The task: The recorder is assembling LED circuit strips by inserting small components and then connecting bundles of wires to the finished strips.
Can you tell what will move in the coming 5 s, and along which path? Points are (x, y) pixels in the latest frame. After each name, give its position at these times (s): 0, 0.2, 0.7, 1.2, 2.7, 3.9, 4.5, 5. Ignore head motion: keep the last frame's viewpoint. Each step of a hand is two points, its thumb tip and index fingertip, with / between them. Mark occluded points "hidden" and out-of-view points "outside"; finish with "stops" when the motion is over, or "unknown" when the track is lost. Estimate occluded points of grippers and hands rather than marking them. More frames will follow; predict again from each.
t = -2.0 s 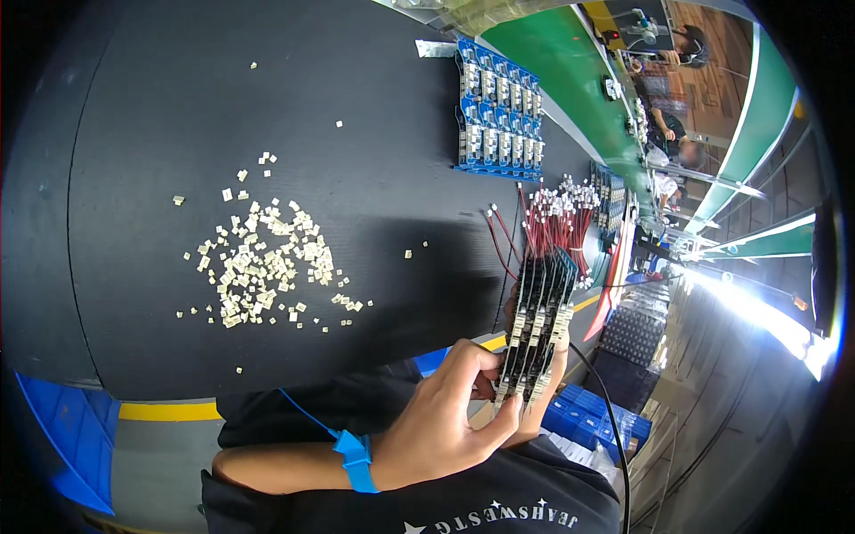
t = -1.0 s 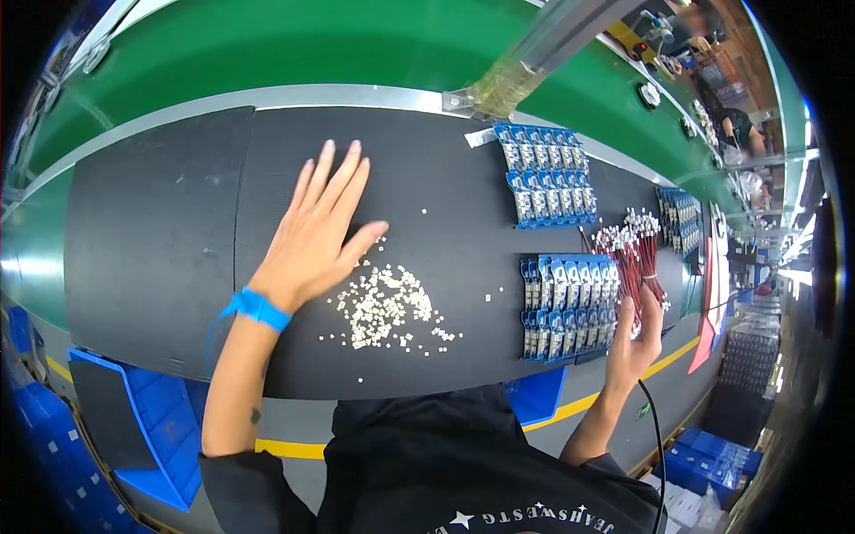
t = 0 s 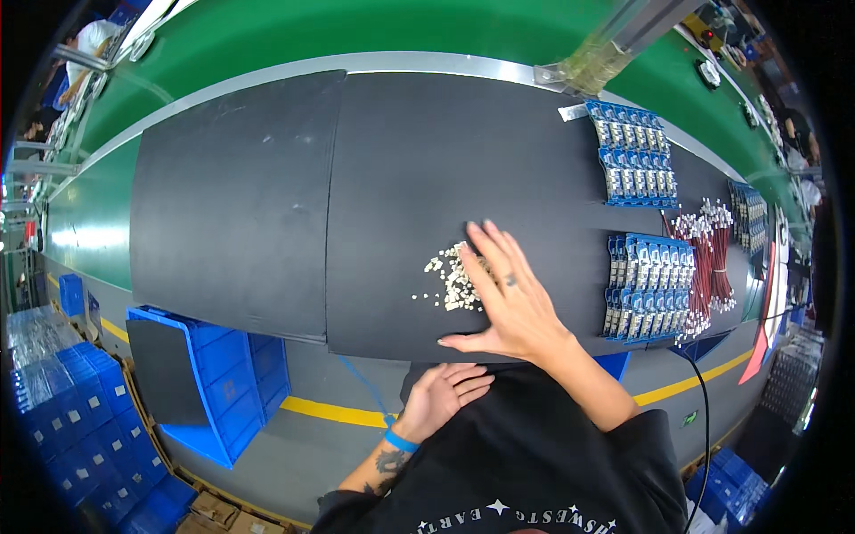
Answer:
blue LED circuit panel: (649, 287) (649, 287) (649, 287) (649, 287) (649, 287) (610, 298) (567, 288) (391, 254)
pile of small white plastic pieces: (458, 278) hidden hidden hidden (626, 377) stops
left hand: (442, 364)/(475, 365) (430, 333)/(482, 334) (408, 332)/(451, 323) (412, 337)/(444, 334) (604, 370)/(610, 371) (570, 320)/(558, 281) (539, 313)/(500, 260) (339, 282)/(319, 242)
right hand: (452, 338)/(466, 246) (412, 339)/(403, 265) (429, 397)/(405, 372) (426, 391)/(411, 354) (598, 395)/(608, 384) (645, 314)/(652, 309) (626, 300)/(627, 282) (659, 288)/(667, 270)

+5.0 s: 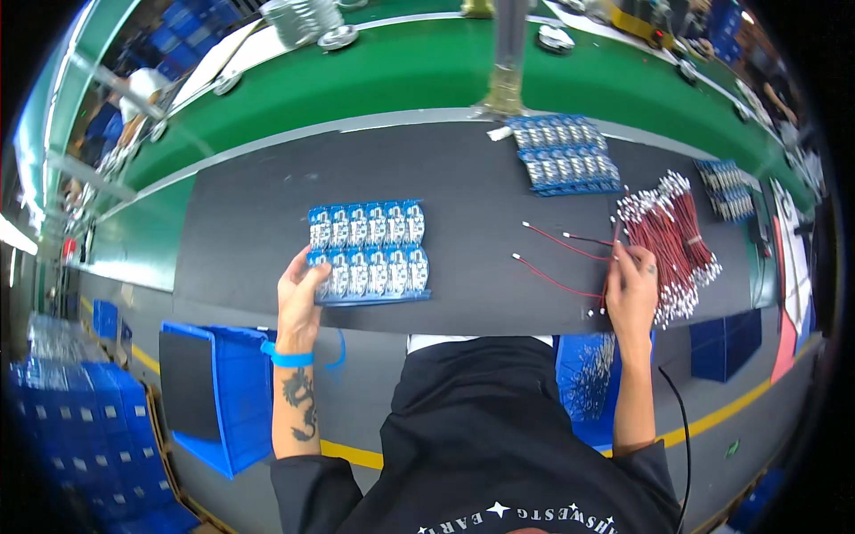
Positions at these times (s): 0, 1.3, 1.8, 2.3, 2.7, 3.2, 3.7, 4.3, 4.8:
blue LED circuit panel: (367, 251) (364, 261) (364, 261) (368, 264) (374, 274) (375, 294) (376, 287) (351, 181) (336, 191)
left hand: (327, 266)/(319, 245) (350, 332)/(354, 331) (271, 288)/(262, 258) (342, 354)/(314, 270) (339, 345)/(316, 284) (342, 338)/(317, 283) (342, 333)/(316, 267) (322, 231)/(298, 175) (317, 239)/(292, 188)
right hand: (618, 266)/(621, 246) (460, 227)/(464, 201) (477, 248)/(484, 230) (399, 255)/(411, 191) (387, 257)/(398, 215) (383, 266)/(390, 225) (379, 264)/(393, 217) (366, 142)/(373, 139) (352, 150)/(362, 147)

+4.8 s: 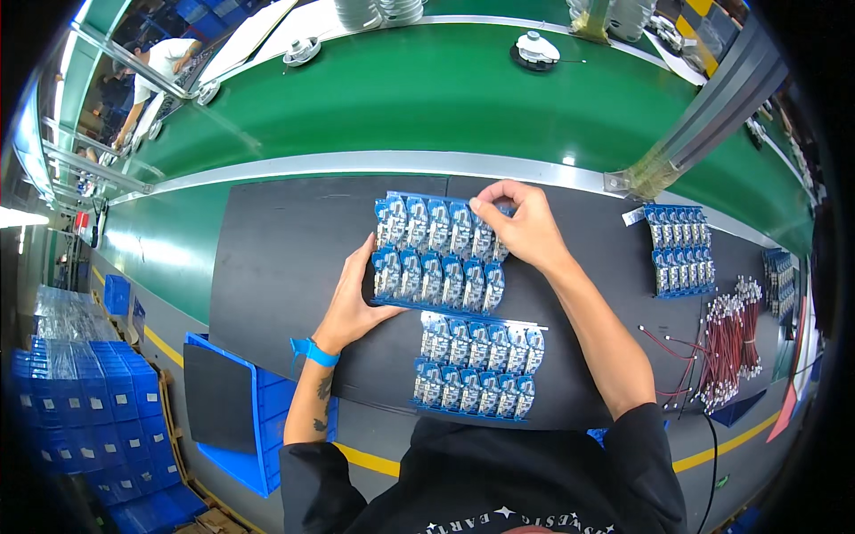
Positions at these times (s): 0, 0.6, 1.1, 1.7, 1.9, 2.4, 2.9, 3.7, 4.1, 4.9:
blue LED circuit panel: (440, 252) (572, 265) (571, 265) (583, 279) (584, 277) (584, 277) (584, 277) (584, 277) (582, 279) (576, 283)
blue LED circuit panel: hidden (441, 256) (405, 240) (313, 282) (321, 273) (353, 249) stops
blue LED circuit panel: hidden hidden (485, 248) (445, 258) (445, 258) (445, 247) (460, 259) stops
blue LED circuit panel: (477, 366) (477, 366) (477, 366) (477, 366) (477, 366) (477, 366) (372, 349) (375, 349) (370, 347) (370, 342)
blue LED circuit panel: hidden hidden hidden hidden hidden hidden (485, 364) (598, 391) (581, 381) (575, 380)
left hand: (408, 307)/(376, 238) (407, 306)/(384, 237) (400, 291)/(359, 223) (301, 336)/(274, 290) (298, 315)/(281, 269) (307, 281)/(282, 251) (379, 358)/(361, 311) (420, 336)/(407, 275) (429, 339)/(427, 288) (455, 348)/(469, 304)
right hand: (471, 208)/(479, 201) (594, 212)/(594, 211) (484, 272)/(490, 254) (557, 286)/(582, 242) (469, 318)/(472, 219) (466, 310)/(466, 220) (426, 419)/(417, 333) (582, 438)/(581, 369) (547, 387)/(564, 326) (626, 374)/(653, 329)

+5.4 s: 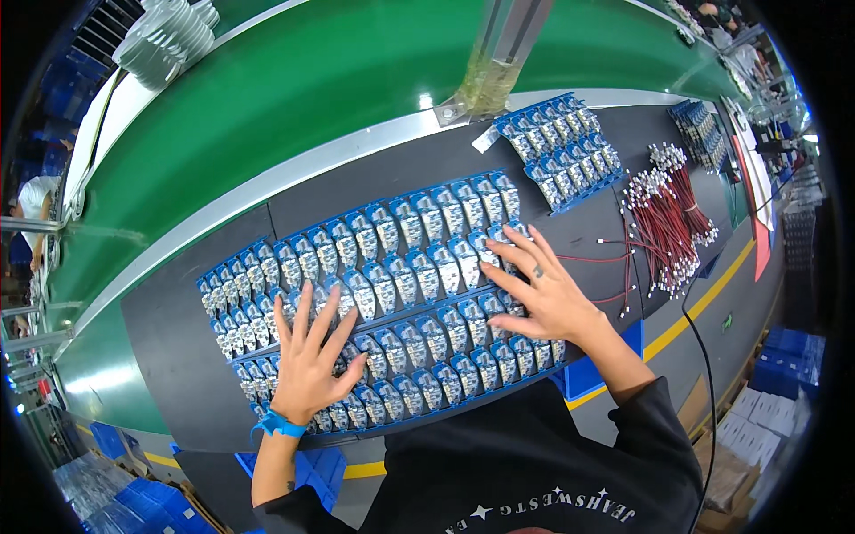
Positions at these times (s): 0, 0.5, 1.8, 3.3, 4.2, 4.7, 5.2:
blue LED circuit panel: (286, 391) (276, 398) (298, 377) stops
blue LED circuit panel: (505, 339) (530, 332) (509, 334) stops
black cable with small module: (693, 324) (693, 324) (693, 324) (718, 275) (771, 239) (745, 262) (718, 281)
left hand: (354, 357)/(353, 314) (341, 370)/(302, 310) (434, 342)/(426, 281) (421, 344)/(413, 283) unknown
right hand: (495, 324)/(485, 267) (567, 301)/(570, 263) (570, 147)/(600, 122) (716, 276)/(714, 283) (777, 256)/(767, 260) (751, 299)/(741, 308) (730, 300)/(719, 312)

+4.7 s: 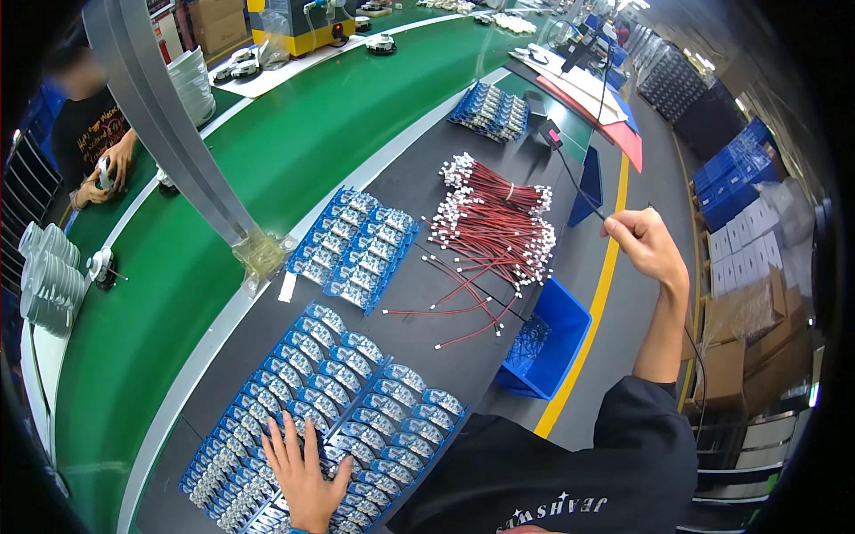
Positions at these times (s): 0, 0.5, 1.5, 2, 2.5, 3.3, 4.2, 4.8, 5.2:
black cable with small module: (585, 195) (574, 230) (566, 197) (534, 170) (536, 162) (592, 231) (555, 261) stops
black power box: (534, 104) (534, 104) (534, 104) (530, 104) (536, 111) (533, 160) (512, 176) stops
right hand: (610, 224)/(608, 237) (594, 238)/(593, 255) (583, 144)/(585, 119) (552, 112)/(575, 127) (561, 112)/(573, 121) (561, 189)/(559, 160) (423, 283)/(410, 256) (479, 336)/(469, 298) (475, 284)/(486, 232)

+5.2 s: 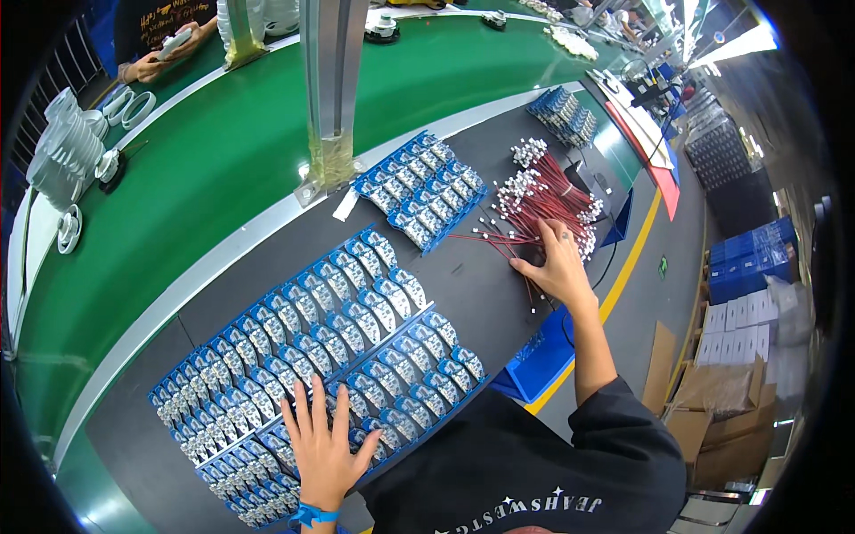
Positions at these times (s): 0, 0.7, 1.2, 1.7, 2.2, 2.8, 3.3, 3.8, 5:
handful of red wires with white connectors: hidden (538, 239) (529, 246) (563, 219) (592, 204) (664, 208) (364, 424) (386, 448) (390, 461)
right hand: (520, 263)/(544, 219) (528, 258)/(535, 230) (522, 259)/(528, 239) (549, 222)/(547, 201) (584, 185)/(579, 208) (712, 188)/(689, 188) (379, 449)/(348, 376) (308, 348)/(281, 307) (404, 357)/(389, 332)

